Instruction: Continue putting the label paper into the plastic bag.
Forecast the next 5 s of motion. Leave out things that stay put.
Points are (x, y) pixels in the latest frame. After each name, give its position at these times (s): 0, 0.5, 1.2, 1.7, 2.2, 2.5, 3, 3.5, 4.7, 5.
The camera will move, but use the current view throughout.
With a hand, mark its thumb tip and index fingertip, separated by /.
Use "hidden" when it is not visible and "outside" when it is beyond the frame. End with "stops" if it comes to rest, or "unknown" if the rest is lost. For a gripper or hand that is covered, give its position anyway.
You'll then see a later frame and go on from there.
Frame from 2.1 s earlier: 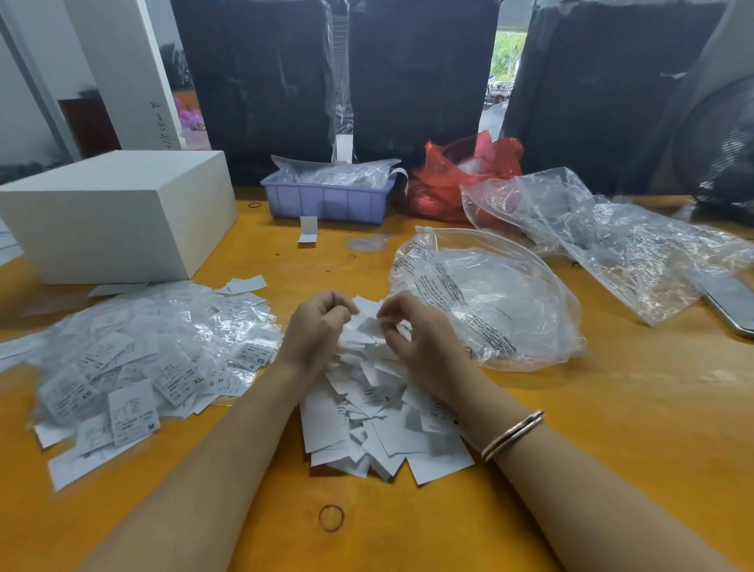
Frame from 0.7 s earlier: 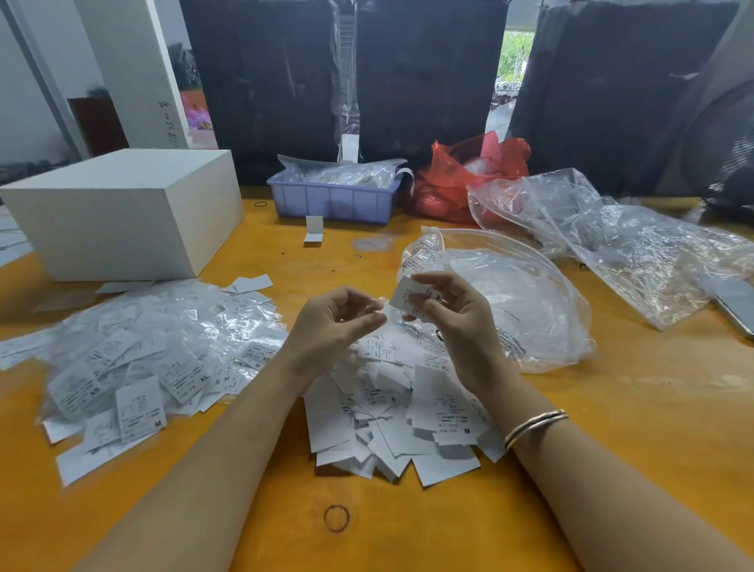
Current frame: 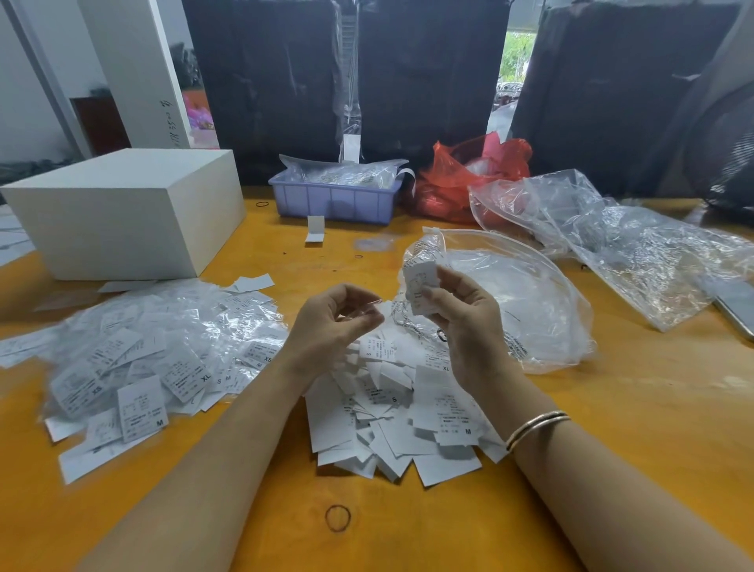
white printed label: (422, 287) (410, 281) (406, 298) (400, 308) (400, 303) (398, 314) (415, 289) (412, 290) (403, 311) (404, 310)
left hand: (384, 317)/(380, 300) (375, 296)/(384, 294) (374, 299)/(378, 297) (375, 302)/(377, 299) (375, 296)/(373, 303) (379, 303)/(377, 301) stops
right hand: (419, 289)/(425, 265) (402, 290)/(409, 283) (400, 312)/(402, 297) (397, 317)/(397, 302) (391, 314)/(396, 296) (396, 325)/(390, 307) (412, 299)/(415, 280) (410, 302)/(411, 288) (413, 323)/(398, 310) (414, 325)/(401, 310)

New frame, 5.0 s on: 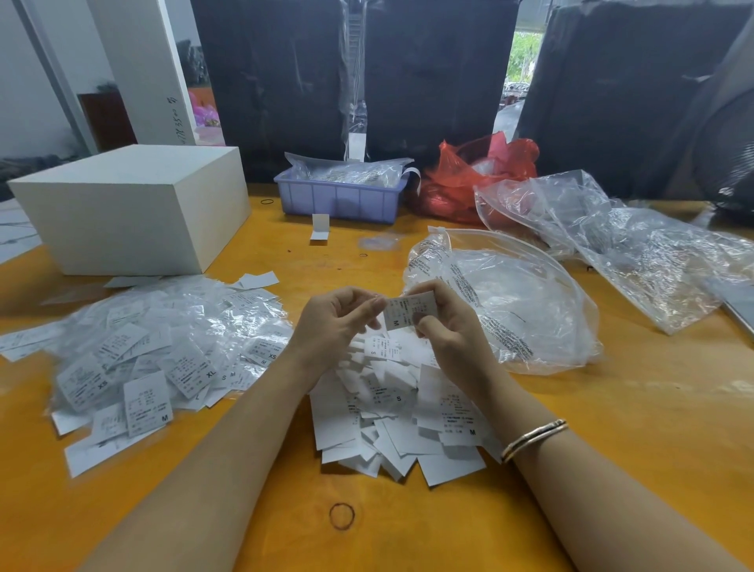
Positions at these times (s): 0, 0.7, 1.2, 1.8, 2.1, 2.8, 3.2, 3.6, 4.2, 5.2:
white printed label: (410, 309) (409, 303) (406, 310) (405, 315) (401, 310) (379, 328) (378, 330) (375, 328) hidden hidden
left hand: (386, 299)/(387, 302) (378, 290)/(378, 299) (388, 299)/(384, 305) (390, 299)/(389, 313) (387, 306)/(386, 304) (391, 305)/(388, 305) (396, 317)/(399, 298) (390, 326)/(396, 297) (300, 283)/(299, 262) (371, 306)/(384, 305)
right hand: (420, 324)/(407, 309) (413, 316)/(407, 292) (415, 321)/(398, 296) (416, 326)/(396, 298) (408, 311)/(400, 281) (394, 310)/(387, 308) (389, 306)/(384, 308) (387, 312)/(393, 306) (494, 288)/(480, 279) (483, 283)/(486, 285)

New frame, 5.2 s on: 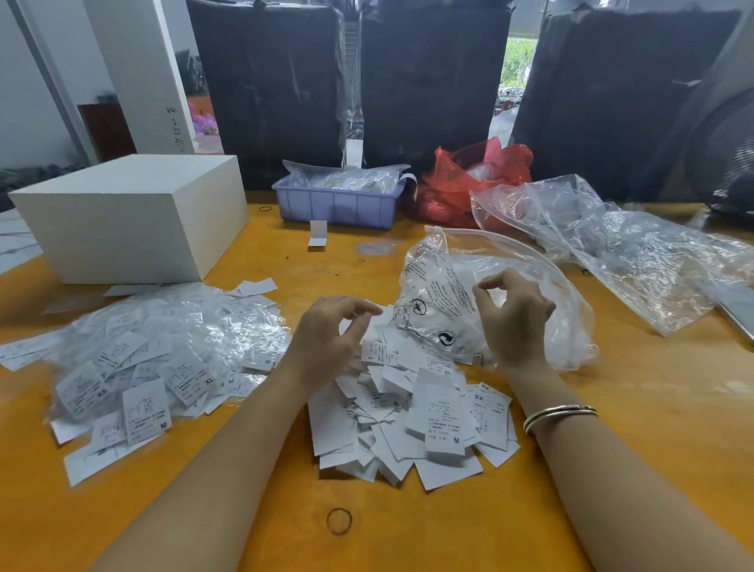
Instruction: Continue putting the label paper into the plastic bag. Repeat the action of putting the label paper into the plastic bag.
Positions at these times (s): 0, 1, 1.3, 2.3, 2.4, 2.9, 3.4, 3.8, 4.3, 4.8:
white printed label: hidden hidden (376, 351) (419, 299) (423, 297) (394, 312) (393, 314) (385, 314) (373, 333) hidden
small clear plastic bag: (485, 295) (354, 299) (354, 298) (358, 312) (358, 312) (363, 315) (365, 319) (369, 320) (373, 330) hidden
left hand: (368, 312)/(381, 310) (356, 297)/(354, 293) (352, 291)/(361, 287) (381, 321)/(379, 304) (380, 322)/(378, 303) (380, 327)/(378, 307) (383, 327)/(381, 308) (381, 321)/(379, 322) (387, 325)/(381, 324) (265, 319)/(263, 289)
right hand: (479, 288)/(481, 289) (404, 315)/(386, 327) (360, 351)/(367, 334) (417, 300)/(428, 281) (419, 294)/(430, 288) (405, 312)/(407, 314) (407, 314)/(407, 318) (397, 317)/(393, 304) (387, 329)/(379, 317) (423, 316)/(414, 274)

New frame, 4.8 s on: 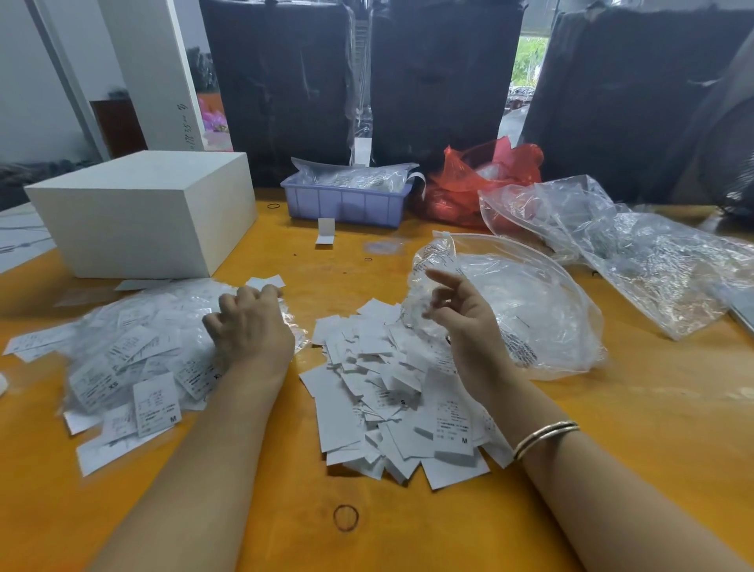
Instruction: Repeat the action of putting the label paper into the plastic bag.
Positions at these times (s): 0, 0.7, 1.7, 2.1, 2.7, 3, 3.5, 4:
left hand: (273, 315)/(272, 286) (379, 297)/(371, 297) (399, 320)/(401, 321) (399, 322)/(397, 316) (394, 321)/(388, 312) (394, 321)/(388, 311) (387, 311)/(387, 308) (390, 310)/(392, 310)
right hand: (432, 315)/(423, 273) (408, 327)/(403, 317) (443, 294)/(430, 289) (427, 304)/(426, 297) (440, 297)/(432, 293) (438, 298)/(432, 294) (422, 305)/(426, 280) (439, 292)/(435, 288)

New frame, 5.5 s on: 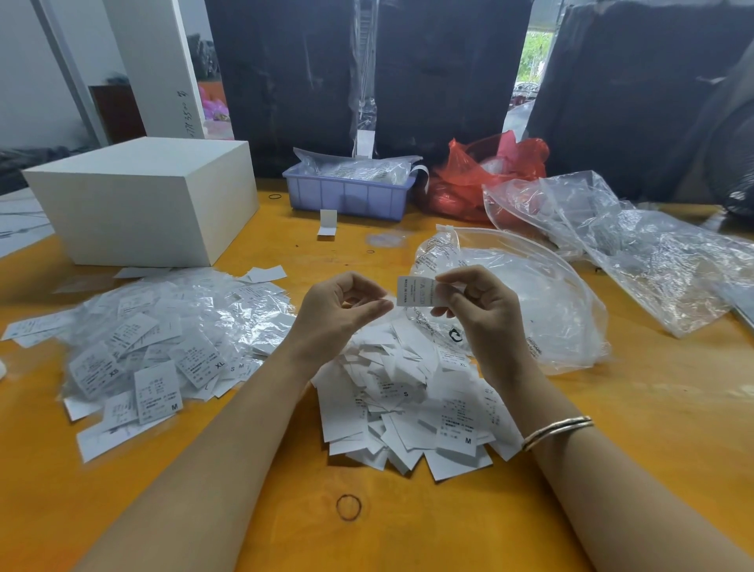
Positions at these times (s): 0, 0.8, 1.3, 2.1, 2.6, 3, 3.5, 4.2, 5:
white printed label: (423, 291) (411, 300) (420, 305) (389, 318) hidden hidden hidden hidden hidden
small clear plastic bag: hidden hidden hidden hidden hidden (511, 290) (405, 310) (377, 295) (383, 304)
left hand: (393, 305)/(386, 294) (386, 300)/(382, 290) (385, 293)/(387, 294) (395, 304)/(392, 303) (298, 302)/(292, 288) (385, 312)/(387, 305) (409, 311)/(406, 305) (384, 290)/(382, 290) (396, 308)/(393, 294)
right hand: (441, 291)/(437, 286) (424, 298)/(427, 296) (430, 307)/(424, 296) (396, 317)/(393, 313) (500, 302)/(507, 303) (503, 275)/(500, 281) (407, 297)/(403, 333) (461, 296)/(459, 286) (447, 281)/(452, 280)

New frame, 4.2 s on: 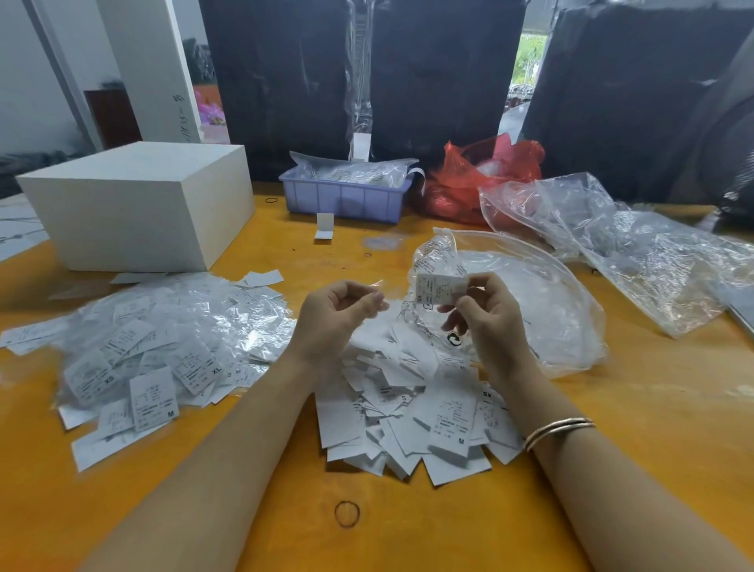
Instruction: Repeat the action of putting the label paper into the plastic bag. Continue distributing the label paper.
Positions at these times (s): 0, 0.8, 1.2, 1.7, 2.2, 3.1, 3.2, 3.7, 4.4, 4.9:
white printed label: (442, 289) (429, 282) (433, 284) (413, 310) (436, 280) (425, 294) (424, 295) (432, 288) (439, 271) (417, 297)
small clear plastic bag: (375, 298) (380, 308) (381, 308) (379, 315) (389, 312) (385, 312) (384, 310) (385, 311) (392, 309) (382, 309)
left hand: (381, 294)/(379, 294) (393, 311)/(391, 298) (393, 310)/(390, 298) (393, 310)/(392, 301) (391, 301)/(397, 302) (390, 300)/(393, 300) (388, 298)/(390, 299) (388, 300)/(388, 301) (389, 298)/(396, 300) (387, 298)/(389, 300)
right hand: (459, 299)/(456, 289) (444, 284)/(449, 283) (446, 285)/(451, 285) (432, 312)/(428, 305) (456, 281)/(456, 275) (444, 295)/(442, 289) (443, 297)/(441, 290) (451, 293)/(444, 285) (457, 271)/(456, 268) (439, 299)/(433, 289)

